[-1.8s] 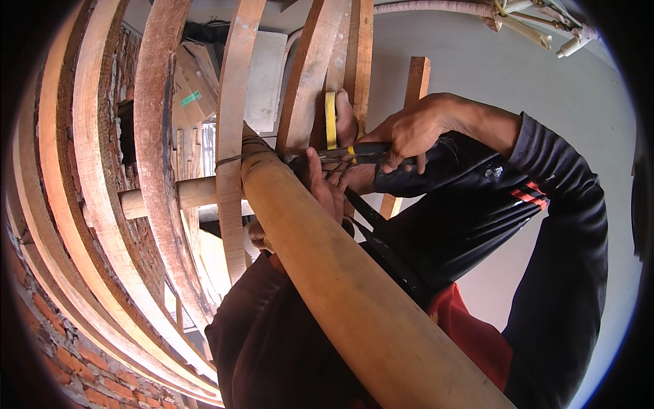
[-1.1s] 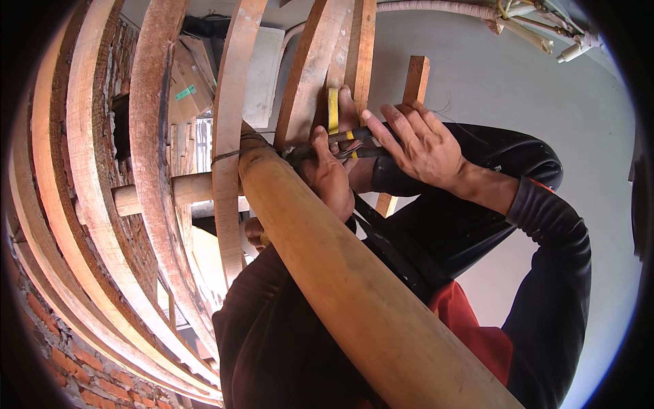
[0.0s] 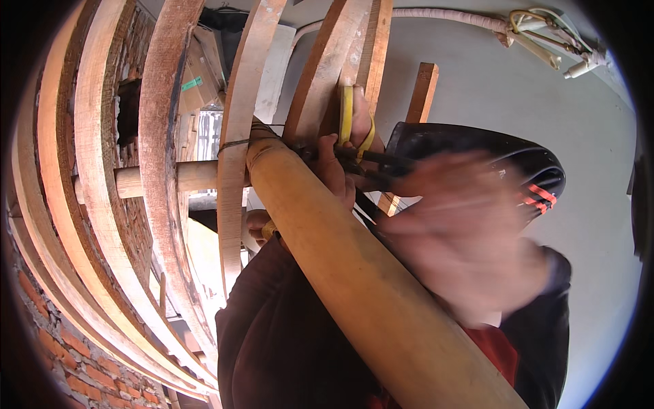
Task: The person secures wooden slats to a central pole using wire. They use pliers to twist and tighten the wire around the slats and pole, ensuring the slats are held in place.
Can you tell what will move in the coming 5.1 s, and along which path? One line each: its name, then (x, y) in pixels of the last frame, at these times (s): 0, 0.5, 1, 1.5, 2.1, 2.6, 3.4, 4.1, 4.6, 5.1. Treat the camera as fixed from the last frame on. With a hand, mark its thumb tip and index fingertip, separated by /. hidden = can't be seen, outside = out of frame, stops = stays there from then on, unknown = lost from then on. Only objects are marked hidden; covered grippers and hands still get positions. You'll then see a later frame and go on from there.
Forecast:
black pincer pliers with yellow bands: (360, 162) (362, 153) (364, 171) (359, 172) (365, 147) (362, 165) (364, 173) (366, 165) (368, 167) (370, 151)
left hand: (336, 136)/(341, 138) (346, 167)/(329, 128) (333, 131)/(340, 136) (330, 133)/(329, 151) (328, 119)/(333, 124) (332, 128)/(331, 142) (339, 129)/(337, 145) (340, 126)/(345, 141) (343, 129)/(348, 134) (323, 124)/(347, 129)
right hand: (390, 233)/(386, 166) (389, 169)/(380, 127) (399, 197)/(376, 192) (501, 119)/(483, 86) (414, 162)/(398, 135) (407, 198)/(395, 153) (409, 181)/(386, 204) (392, 178)/(379, 146) (394, 188)/(386, 198) (426, 173)/(410, 132)

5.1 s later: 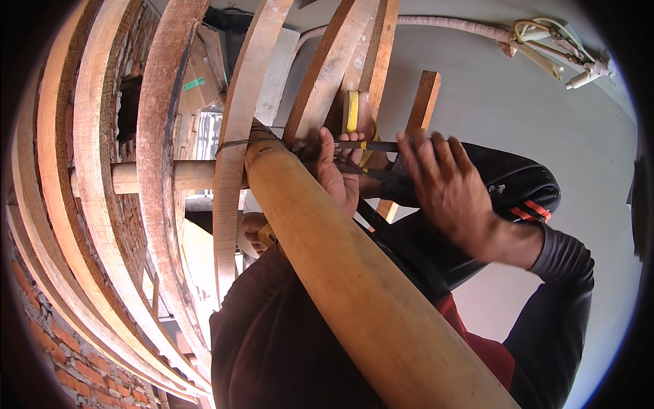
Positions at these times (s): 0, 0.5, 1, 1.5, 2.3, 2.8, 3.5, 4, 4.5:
black pincer pliers with yellow bands: (365, 157) (361, 160) (355, 155) (359, 135) (379, 120) (573, 55) hidden (121, 281) hidden
bundle of thin tie wire strands: hidden hidden hidden hidden hidden hidden (326, 221) (154, 326) (142, 394)
left hand: (318, 130)/(342, 135) (321, 132)/(334, 135) (335, 131)/(355, 123) (316, 118)/(347, 99) (335, 120)/(323, 116) (354, 115)/(359, 103) (295, 215)/(297, 204) (125, 326)/(114, 313) (119, 399)/(105, 382)
right hand: (422, 180)/(406, 139) (433, 127)/(422, 121) (389, 211)/(373, 130) (360, 183)/(362, 131) (379, 124)/(390, 127) (617, 119)/(588, 54) unknown

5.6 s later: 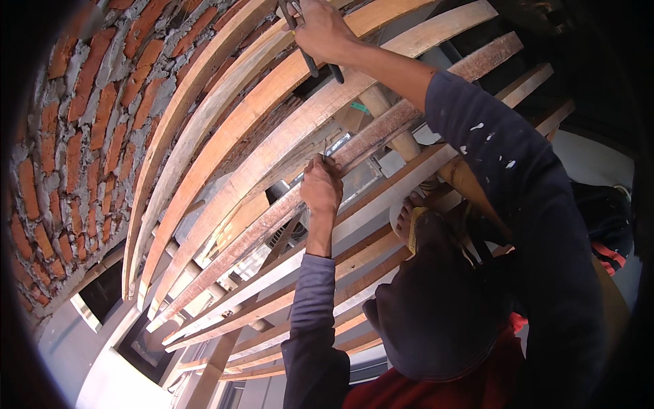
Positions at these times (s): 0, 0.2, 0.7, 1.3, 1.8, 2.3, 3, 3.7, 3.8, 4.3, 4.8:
black pincer pliers with yellow bands: (305, 36) (285, 23) (337, 59) (349, 56) stops
bundle of thin tie wire strands: (331, 162) (328, 156) (324, 223) (286, 170) (383, 125) (364, 135) (345, 111) (387, 189) (393, 196) (442, 213) (450, 227)
left hand: (336, 167)/(327, 167) (335, 164)/(327, 163) (329, 211)/(342, 193) (251, 136)/(271, 118) (325, 51)/(350, 44) (290, 61)/(308, 48) (294, 74)/(311, 54) (360, 157)/(369, 152) (370, 167)/(379, 170) (436, 190)/(427, 205) (390, 168)/(388, 168)
right hand: (294, 27)/(294, 11) (307, 38)/(295, 21) (338, 53)/(327, 39) (279, 146)/(291, 118) (426, 181)/(417, 164) (428, 197)/(421, 196) (408, 173)/(399, 173) (463, 248)/(459, 239) (475, 259)/(474, 248) (508, 275)/(504, 285) (485, 230)/(476, 236)

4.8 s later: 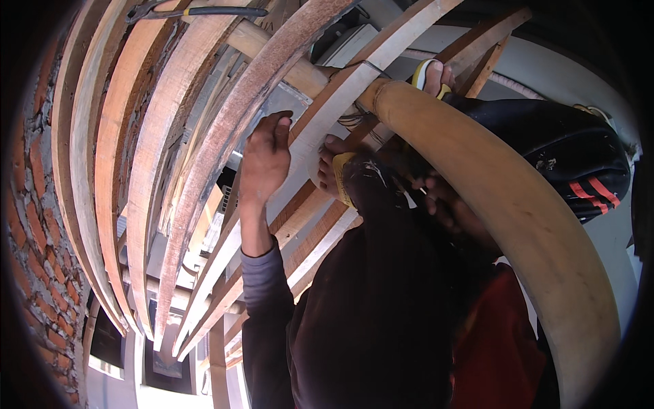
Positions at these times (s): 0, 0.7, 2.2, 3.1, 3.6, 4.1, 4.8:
bundle of thin tie wire strands: (383, 176) (303, 108) (303, 106) (310, 100) (333, 111) (337, 111) (333, 107)
left hand: (284, 119)/(287, 117) (301, 90)/(306, 92) (298, 115)/(295, 115) (306, 101)/(307, 108) (324, 103)/(321, 107) (333, 109)/(316, 116) (331, 105)/(316, 100)
right hand: (432, 175)/(421, 181) (406, 146)/(384, 156) (361, 143)/(365, 135) (346, 125)/(354, 120) (338, 114)/(350, 121) (347, 118)/(349, 121) (343, 116)/(347, 115)

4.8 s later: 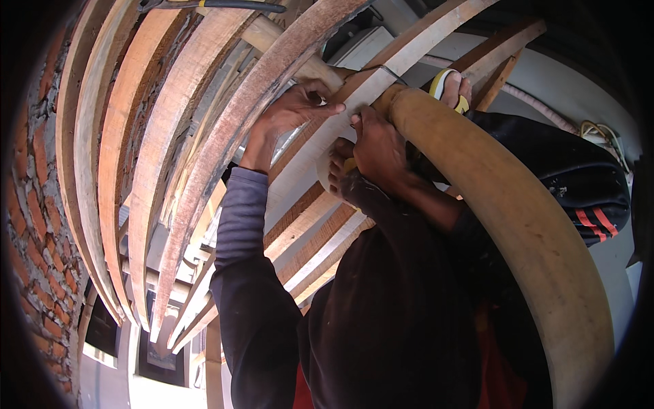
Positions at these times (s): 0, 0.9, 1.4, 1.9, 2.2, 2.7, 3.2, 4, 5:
bundle of thin tie wire strands: (345, 110) (341, 105) (341, 104) (341, 105) (342, 106) (339, 107) (339, 98) (343, 99) (346, 102)
left hand: (344, 109)/(329, 103) (332, 112)/(336, 102) (329, 109)/(345, 98) (331, 109)/(342, 102) (339, 108)/(342, 102) (332, 102)/(344, 95) (334, 99)/(349, 92) (336, 99)/(346, 92) (345, 113)/(341, 98)
right hand: (356, 121)/(360, 120) (348, 112)/(355, 117) (347, 113)/(356, 116) (349, 117)/(356, 116) (346, 117)/(355, 115) (340, 122)/(351, 115) (346, 112)/(344, 93) (351, 107)/(354, 100) (354, 111)/(355, 85)

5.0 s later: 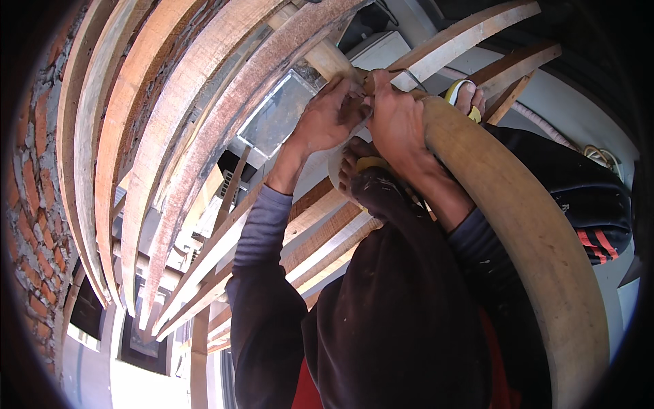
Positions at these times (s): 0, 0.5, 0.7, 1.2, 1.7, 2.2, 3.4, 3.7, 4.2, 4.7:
black pincer pliers with yellow bands: (315, 1) (315, 1) (315, 1) (315, 1) (315, 1) (315, 1) (315, 1) (315, 1) (315, 1) outside
bundle of thin tie wire strands: (366, 100) (364, 99) (366, 103) (364, 104) (365, 100) (364, 100) (368, 95) (366, 94) (367, 84) (373, 80)
left hand: (363, 111)/(361, 96) (369, 106)/(354, 97) (366, 101)/(352, 96) (369, 109)/(359, 101) (368, 104)/(357, 106) (359, 106)/(356, 103) (361, 102)/(362, 94) (359, 101)/(359, 96) (356, 102)/(362, 94) (364, 97)/(363, 91)
right hand: (372, 111)/(377, 85) (373, 109)/(381, 76) (381, 115)/(383, 77) (375, 120)/(386, 75) (373, 120)/(377, 80) (372, 106)/(373, 82) (368, 98)/(376, 78) (367, 99)/(376, 81) (376, 94)/(384, 79) (141, 7)/outside

